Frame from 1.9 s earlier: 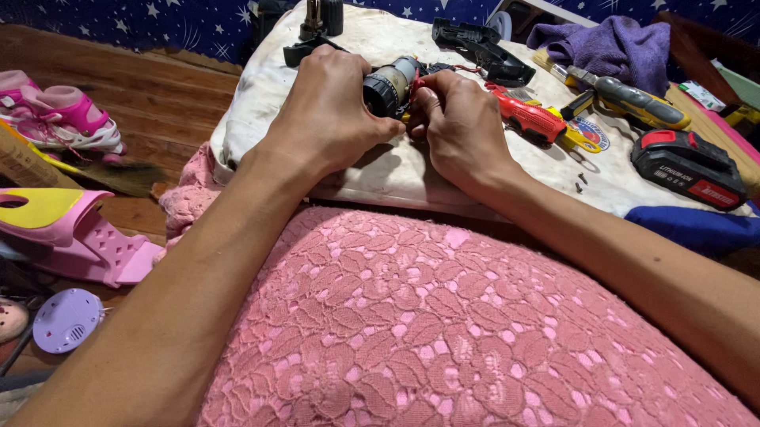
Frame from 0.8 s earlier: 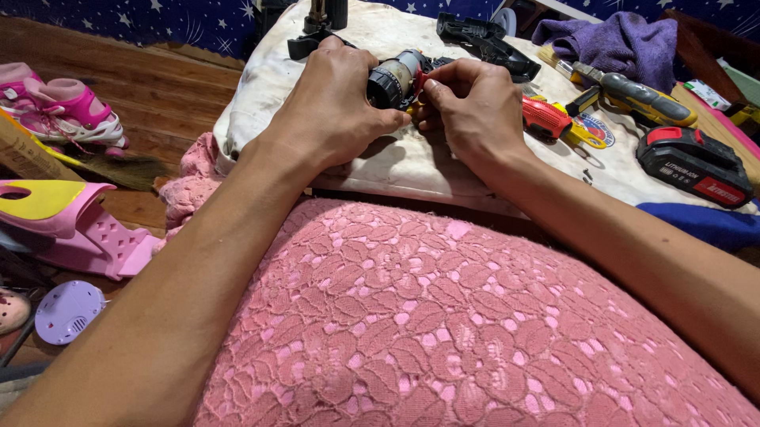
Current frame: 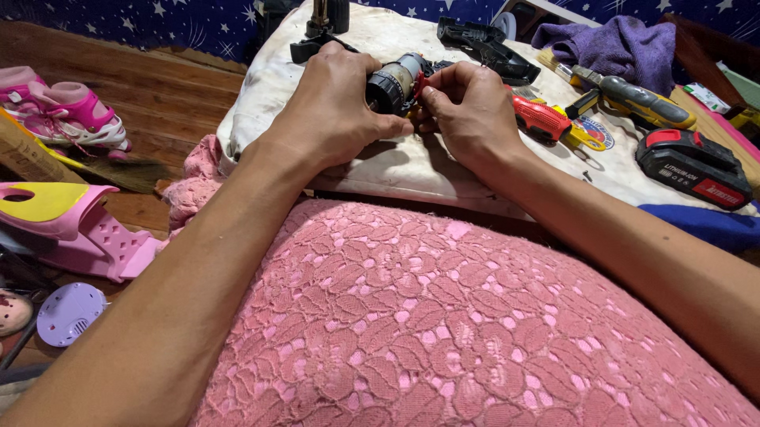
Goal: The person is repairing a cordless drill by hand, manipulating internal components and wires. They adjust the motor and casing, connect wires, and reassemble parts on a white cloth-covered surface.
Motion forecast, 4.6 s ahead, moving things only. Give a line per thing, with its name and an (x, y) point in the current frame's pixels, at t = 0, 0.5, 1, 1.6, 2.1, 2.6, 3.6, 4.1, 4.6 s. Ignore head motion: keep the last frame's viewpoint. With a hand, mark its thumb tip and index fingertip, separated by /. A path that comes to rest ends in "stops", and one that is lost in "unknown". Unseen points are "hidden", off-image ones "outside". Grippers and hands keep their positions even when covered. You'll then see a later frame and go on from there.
left hand: (410, 133)/(377, 66) (401, 126)/(383, 79) (405, 129)/(381, 70) (403, 129)/(380, 75) (406, 132)/(374, 76) (402, 134)/(371, 77) (381, 128)/(372, 79) (377, 134)/(375, 81) (371, 122)/(375, 60)

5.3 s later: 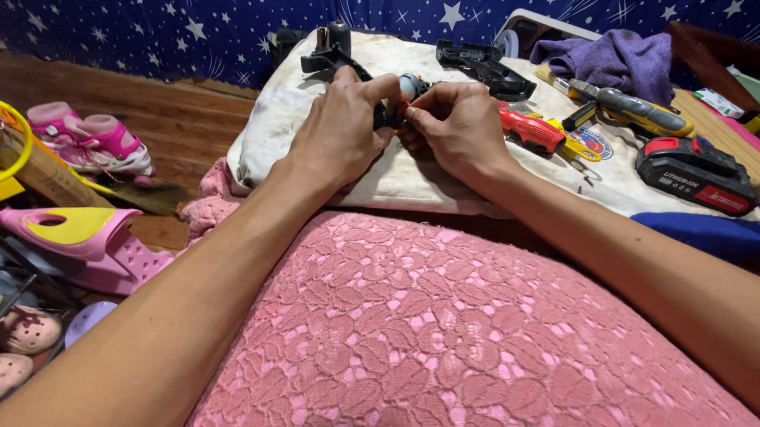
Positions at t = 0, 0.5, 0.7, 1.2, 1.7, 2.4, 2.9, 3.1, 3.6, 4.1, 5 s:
drill motor and gearbox in black half casing: (395, 95) (390, 91) (389, 92) (391, 92) (387, 90) (389, 90) (388, 87) (390, 85) (387, 84) (379, 88) (362, 98)
red speed selector slider: (401, 108) (394, 99) (393, 100) (392, 101) (392, 100) (389, 103) (388, 99) (391, 98) (387, 96) (379, 102) (355, 111)
black trigger switch with wires: hidden hidden hidden hidden (455, 86) (455, 86) (455, 86) (455, 86) (455, 86) (455, 86) (424, 89)
left hand: (388, 130)/(400, 100) (380, 125)/(394, 90) (377, 125)/(392, 90) (373, 126)/(387, 91) (377, 126)/(388, 92) (379, 118)/(383, 95) (382, 123)/(387, 79) (381, 116)/(387, 90) (379, 116)/(375, 74) (377, 128)/(346, 78) (350, 135)/(343, 86)
right hand: (408, 108)/(408, 111) (416, 106)/(410, 98) (415, 106)/(407, 86) (415, 99)/(398, 88) (412, 107)/(401, 83) (410, 112)/(398, 88) (412, 109)/(397, 79) (414, 108)/(398, 82) (415, 108)/(397, 81) (408, 110)/(401, 91) (430, 101)/(425, 105)

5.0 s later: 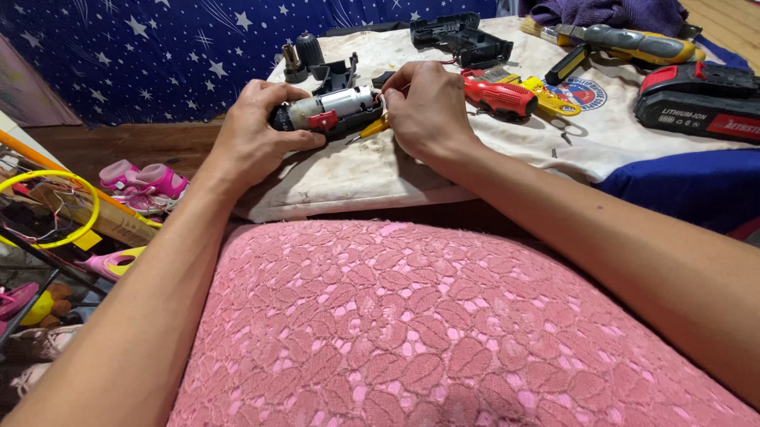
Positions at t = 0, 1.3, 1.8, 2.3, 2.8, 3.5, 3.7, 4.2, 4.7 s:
drill motor and gearbox in black half casing: (327, 107) (329, 107) (326, 113) (318, 124) (320, 123) (316, 117) (318, 115) (313, 99) (299, 96)
red speed selector slider: (323, 121) (320, 119) (321, 126) (318, 138) (318, 136) (318, 134) (318, 131) (307, 120) (285, 113)
left hand: (322, 144)/(307, 100) (324, 129)/(297, 91) (327, 132)/(293, 96) (319, 139)/(254, 109) (320, 137)/(241, 144) (320, 133)/(300, 148) (318, 131)/(290, 147) (298, 108)/(266, 108) (268, 99)/(251, 97)
right hand: (391, 91)/(390, 96) (386, 92)/(389, 95) (385, 96)/(391, 99) (394, 91)/(395, 84) (359, 101)/(361, 78) (343, 142)/(342, 99) (350, 144)/(343, 97) (333, 130)/(339, 91) (309, 124)/(327, 80)

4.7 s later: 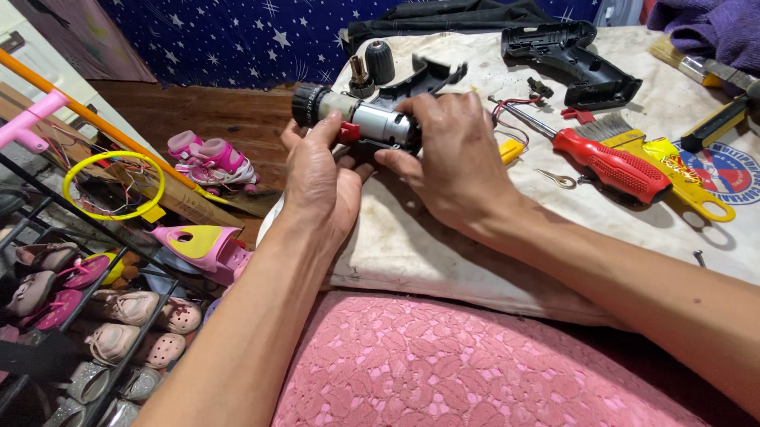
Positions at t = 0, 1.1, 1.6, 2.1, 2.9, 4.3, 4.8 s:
drill motor and gearbox in black half casing: (368, 119) (361, 126) (364, 127) (361, 129) (363, 128) (358, 135) (349, 126)
flat red direction switch piece: (577, 115) (577, 115) (577, 115) hidden hidden (516, 90) (472, 103)
black trigger switch with wires: hidden (443, 137) (446, 132) (458, 132) stops
left hand: (333, 117)/(315, 109) (333, 119)/(338, 114) (333, 121)/(338, 108) (329, 122)/(337, 117) (330, 121)/(337, 105) (328, 125)/(335, 108) (316, 123)/(336, 109)
right hand: (377, 158)/(404, 107) (429, 126)/(432, 104) (445, 128)/(451, 109) (484, 101)/(494, 86) (518, 106)/(537, 98) (517, 85)/(514, 92) (475, 95)/(457, 109)

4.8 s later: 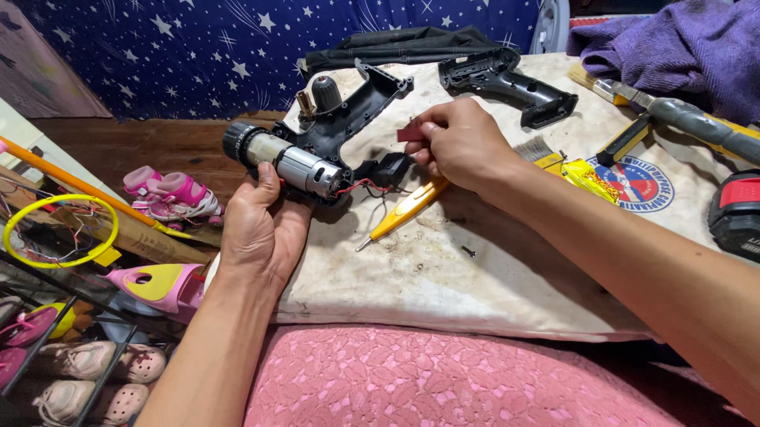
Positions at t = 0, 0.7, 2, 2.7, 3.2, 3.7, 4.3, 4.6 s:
flat red direction switch piece: (412, 132) (376, 141) (338, 128) (337, 119) (335, 138) stops
left hand: (266, 158)/(286, 143) (263, 157)/(286, 145) (276, 157)/(296, 147) (281, 156)/(308, 146) (275, 154)/(302, 148) stops
right hand: (417, 123)/(403, 136) (384, 135)/(378, 139) (327, 133)/(315, 129) (334, 132)/(329, 120) (333, 153)/(336, 137) (351, 147)/(352, 140) (348, 150)/(348, 145) (339, 153)/(344, 149)

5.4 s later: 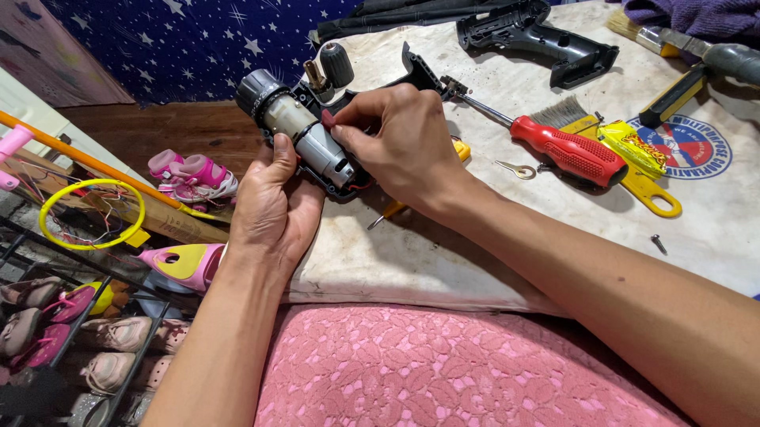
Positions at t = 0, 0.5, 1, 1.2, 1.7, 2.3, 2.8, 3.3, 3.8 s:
right hand: (338, 126)/(332, 116) (336, 129)/(329, 122) (330, 131)/(326, 123) (332, 130)/(331, 120) (334, 130)/(339, 129) (343, 125)/(354, 128) (336, 128)/(337, 117) (336, 114)/(341, 120) (343, 120)/(338, 114)

